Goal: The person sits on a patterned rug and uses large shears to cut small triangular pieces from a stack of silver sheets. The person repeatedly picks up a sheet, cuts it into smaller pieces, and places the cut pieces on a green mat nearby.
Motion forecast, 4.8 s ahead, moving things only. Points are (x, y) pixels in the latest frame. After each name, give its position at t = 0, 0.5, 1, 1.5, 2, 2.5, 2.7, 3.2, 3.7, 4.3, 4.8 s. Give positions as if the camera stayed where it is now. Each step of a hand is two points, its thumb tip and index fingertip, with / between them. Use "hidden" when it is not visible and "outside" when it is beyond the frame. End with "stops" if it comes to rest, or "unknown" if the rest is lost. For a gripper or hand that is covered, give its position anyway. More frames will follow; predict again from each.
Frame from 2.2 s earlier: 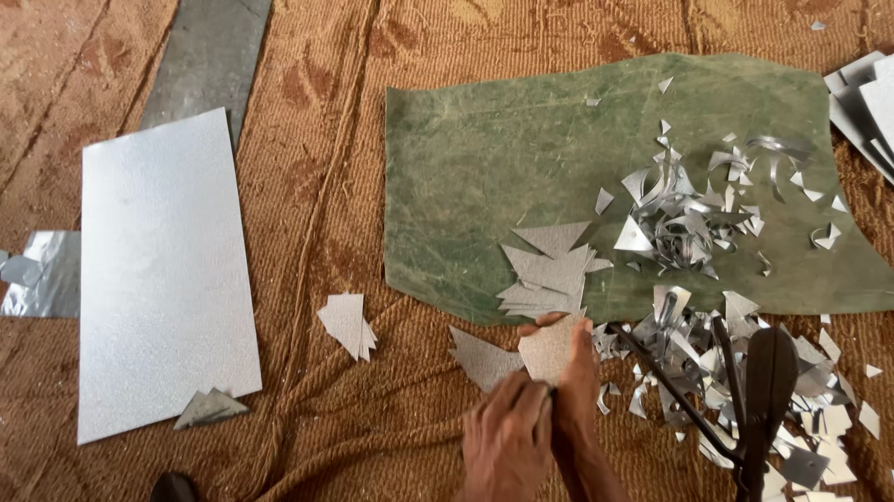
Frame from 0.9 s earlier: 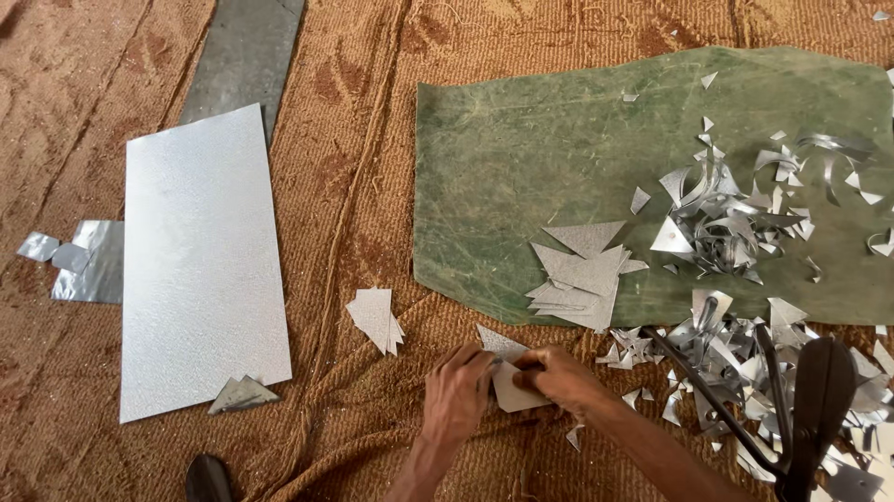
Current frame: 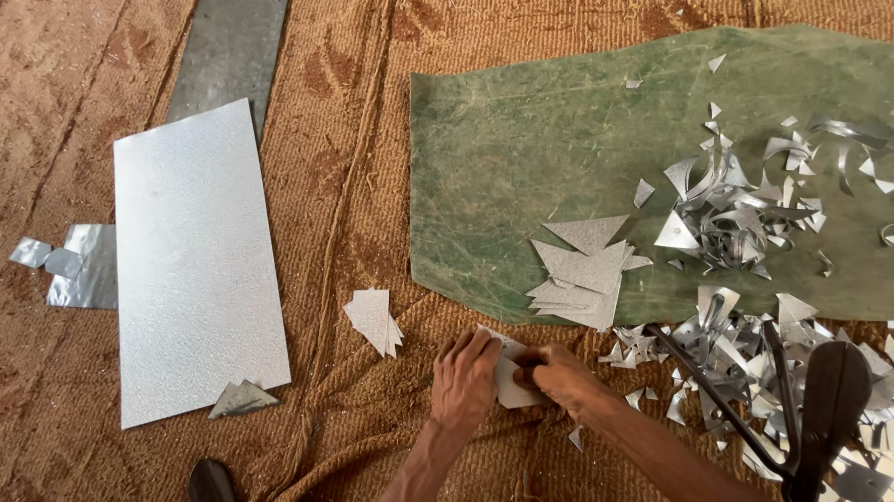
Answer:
small grey sandpaper strip: (496, 411) (496, 444) (508, 448) (526, 424) (517, 350) (526, 352) (553, 380) (521, 354) (520, 355) (492, 423) (498, 355)
silver metal triangle: (588, 233) (588, 233) (577, 234) (590, 228) (553, 343) (554, 360) (552, 348) (547, 359) (545, 371) (548, 377) (522, 385)
left hand: (488, 353)/(493, 344) (493, 440)/(493, 438) (515, 435)/(518, 435) (540, 417)/(540, 420) (517, 349)/(514, 338) (524, 351)/(523, 335) (544, 373)/(543, 372) (517, 358)/(516, 345) (515, 362)/(517, 342) (495, 408)/(508, 417) (495, 358)/(498, 353)
right hand: (522, 379)/(517, 363) (512, 382)/(505, 358) (576, 263)/(577, 218) (578, 259)/(577, 209) (549, 339)/(553, 303) (583, 320)/(547, 325) (583, 317)/(550, 322) (582, 331)/(548, 334) (584, 349)/(569, 343) (550, 361)/(525, 354) (526, 378)/(515, 364)

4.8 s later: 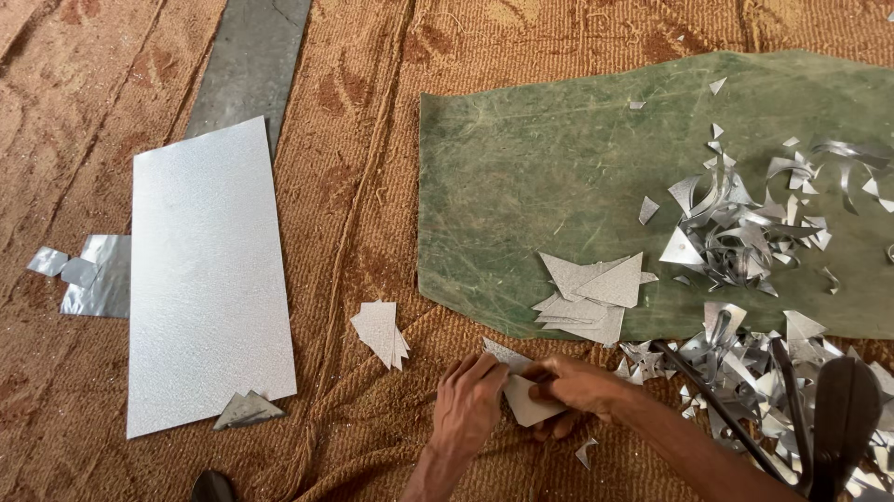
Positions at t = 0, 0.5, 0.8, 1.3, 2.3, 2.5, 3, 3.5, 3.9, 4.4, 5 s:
small grey sandpaper strip: (503, 371) hidden hidden hidden (520, 476) (524, 467) (522, 391) (533, 376) (556, 371) (561, 351) (569, 351)
silver metal triangle: (528, 400) (522, 397) (514, 384) (519, 395) (488, 371) stops
silver metal triangle: (617, 282) (617, 282) (617, 282) (617, 282) (616, 281) (616, 281) (589, 344) (573, 373) (576, 361) (584, 346) (587, 347)
left hand: (501, 374)/(503, 369) (508, 413)/(513, 405) (519, 423)/(526, 416) (496, 387)/(503, 376) (530, 469)/(526, 462) (529, 455)/(529, 453) (531, 381)/(533, 373) (541, 365)/(540, 358) (558, 362)/(555, 364) (557, 354)/(558, 344) (557, 350)/(557, 345)
right hand: (532, 394)/(520, 380) (531, 404)/(525, 387) (524, 407)/(524, 387) (534, 405)/(525, 390) (593, 304)/(574, 267) (610, 303)/(597, 262) (593, 316)/(587, 310) (591, 331)/(557, 346) (607, 323)/(565, 336) (622, 311)/(575, 316) (630, 312)/(583, 314)

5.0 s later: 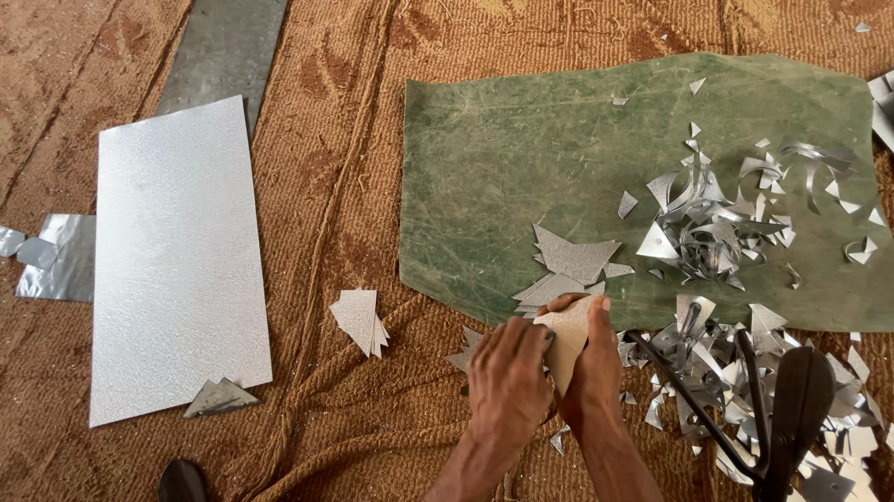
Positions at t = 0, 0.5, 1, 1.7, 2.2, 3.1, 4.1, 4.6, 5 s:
small grey sandpaper strip: (548, 342) (571, 368) (533, 317) (488, 390) (490, 362) hidden hidden hidden hidden
silver metal triangle: (566, 336) (574, 334) (558, 357) (516, 404) (511, 399) (501, 392) (604, 345) (553, 330) (490, 275)
stack of silver metal triangles: (570, 271) (570, 271) (570, 271) (570, 271) (570, 271) (570, 271) (572, 288) (545, 290) (469, 250)
left hand: (536, 340)/(536, 335) (559, 389)/(562, 370) (530, 331)/(530, 321) (491, 392)/(491, 386) (487, 381)/(490, 363) (511, 438)/(518, 437) (573, 293)/(572, 252) (534, 305)/(537, 265) (469, 257)/(448, 227)
right hand: (607, 304)/(562, 305) (619, 309)/(578, 305) (600, 325)/(562, 324) (512, 401)/(497, 390) (524, 393)/(514, 376) (505, 387)/(502, 366) (613, 349)/(609, 346) (567, 340)/(568, 327) (502, 278)/(506, 268)

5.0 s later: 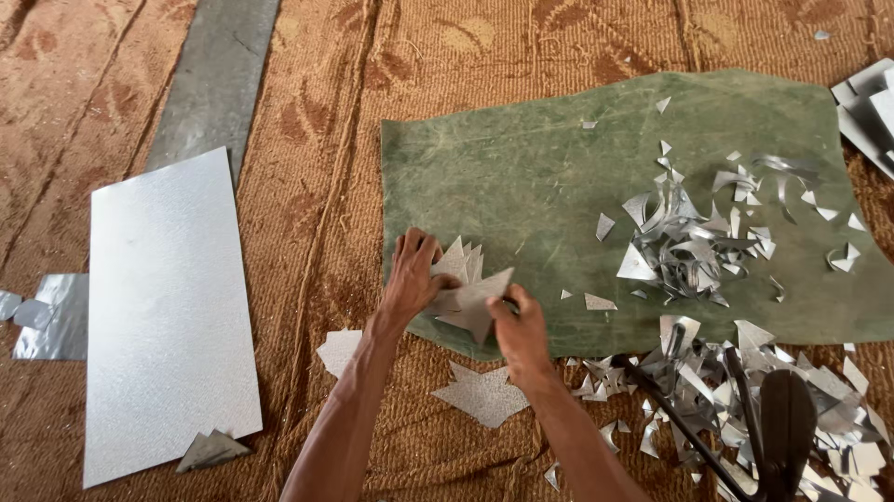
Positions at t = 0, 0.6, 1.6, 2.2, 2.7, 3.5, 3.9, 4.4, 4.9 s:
large black shears: (775, 446) (775, 446) (775, 446) (775, 446) (775, 446) (698, 410) (696, 435) (706, 477) (720, 481)
silver metal triangle: (481, 301) (518, 295) (489, 349) (575, 396) (579, 411) (644, 361) (683, 352) (710, 383) (716, 389)
silver metal triangle: (450, 265) (462, 291) (487, 346) (573, 396) (577, 409) (642, 361) (682, 352) (708, 383) (715, 389)
left hand: (459, 284)/(436, 256) (448, 295)/(440, 276) (483, 359)/(461, 326) (567, 417)/(546, 347) (574, 453)/(561, 368) (628, 377)/(631, 315) (668, 374)/(663, 314) (690, 404)/(700, 342) (693, 398)/(716, 349)
right hand: (492, 304)/(497, 293) (536, 295)/(535, 277) (528, 400)/(535, 356) (598, 452)/(602, 403) (589, 476)/(589, 429) outside/(702, 473) outside/(687, 476) outside outside

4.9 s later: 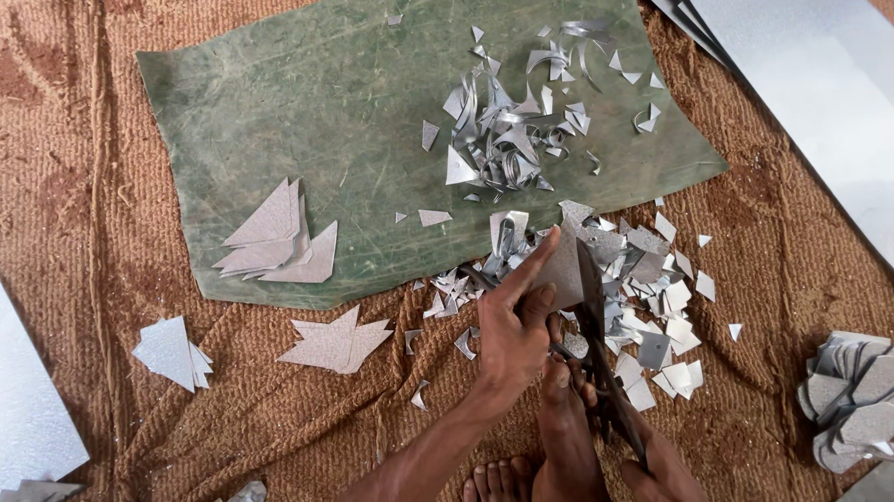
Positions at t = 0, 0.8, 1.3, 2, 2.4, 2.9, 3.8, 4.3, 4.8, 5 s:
large black shears: (596, 349) (589, 347) (596, 338) (595, 336) (591, 340) (584, 336) (594, 339) (597, 334) (620, 331) (613, 336)
silver metal triangle: (560, 273) (562, 270) (559, 264) (595, 268) (591, 268) (590, 266) (600, 274) (604, 265) (607, 258) (499, 170)
silver metal triangle: (559, 273) (561, 270) (558, 264) (593, 268) (589, 268) (589, 265) (598, 274) (603, 265) (604, 258) (497, 170)
left hand: (545, 287)/(552, 236) (550, 299)/(529, 240) (543, 281)/(526, 282) (570, 255)/(561, 231) (555, 254)/(558, 245) (547, 244)/(560, 241) (542, 258)/(573, 226) (554, 262)/(578, 247) (572, 259)/(571, 243) (465, 189)/(471, 183)
right hand: (630, 469)/(607, 391) (594, 407)/(586, 394) (622, 434)/(604, 381) (636, 459)/(616, 400) (615, 467)/(600, 385) (599, 442)/(586, 395) (604, 451)/(603, 375) (612, 435)/(597, 377) (648, 437)/(638, 356) (627, 423)/(637, 366)

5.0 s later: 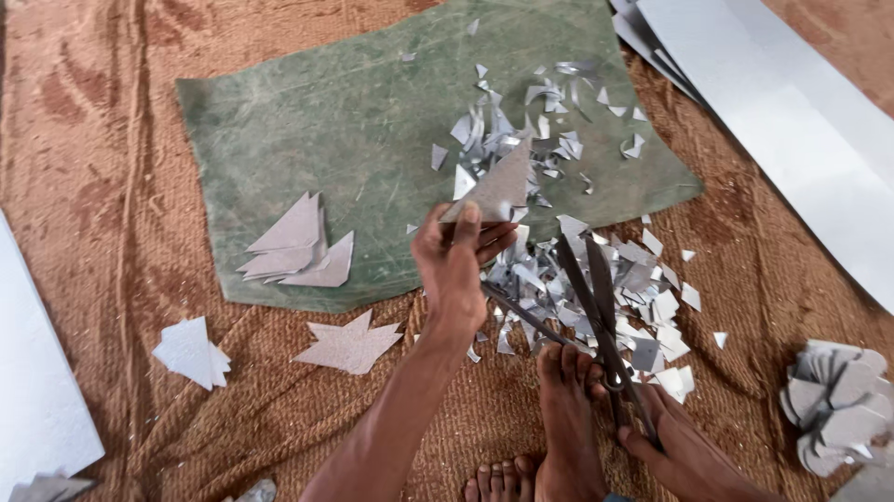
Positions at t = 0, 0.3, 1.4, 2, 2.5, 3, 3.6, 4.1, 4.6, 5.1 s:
large black shears: (606, 342) (594, 300) (594, 300) (594, 300) (594, 300) (594, 300) (595, 343) stops
silver metal triangle: (500, 190) (462, 241) (467, 311) (512, 267) (504, 297) (588, 319) (549, 271) (548, 266) (562, 271) (558, 269)
silver metal triangle: (499, 190) (461, 241) (463, 314) (473, 284) (456, 268) (543, 307) (511, 266) (512, 257) (532, 262) (534, 253)
left hand: (469, 206)/(475, 201) (438, 268)/(439, 267) (434, 297)/(453, 273) (494, 290)/(506, 300) (462, 298)/(447, 352) (554, 327)/(572, 334) (519, 276)/(522, 272) (520, 267)/(520, 269) (543, 274)/(549, 259) (545, 268)/(547, 261)
right hand: (622, 434)/(629, 380) (508, 307)/(529, 273) (472, 306)/(468, 287) (534, 282)/(551, 277) (678, 361)/(674, 339) (633, 358)/(639, 336) (597, 434)/(621, 395) (629, 461)/(620, 414) (632, 490)/(612, 416) (610, 461)/(595, 404)

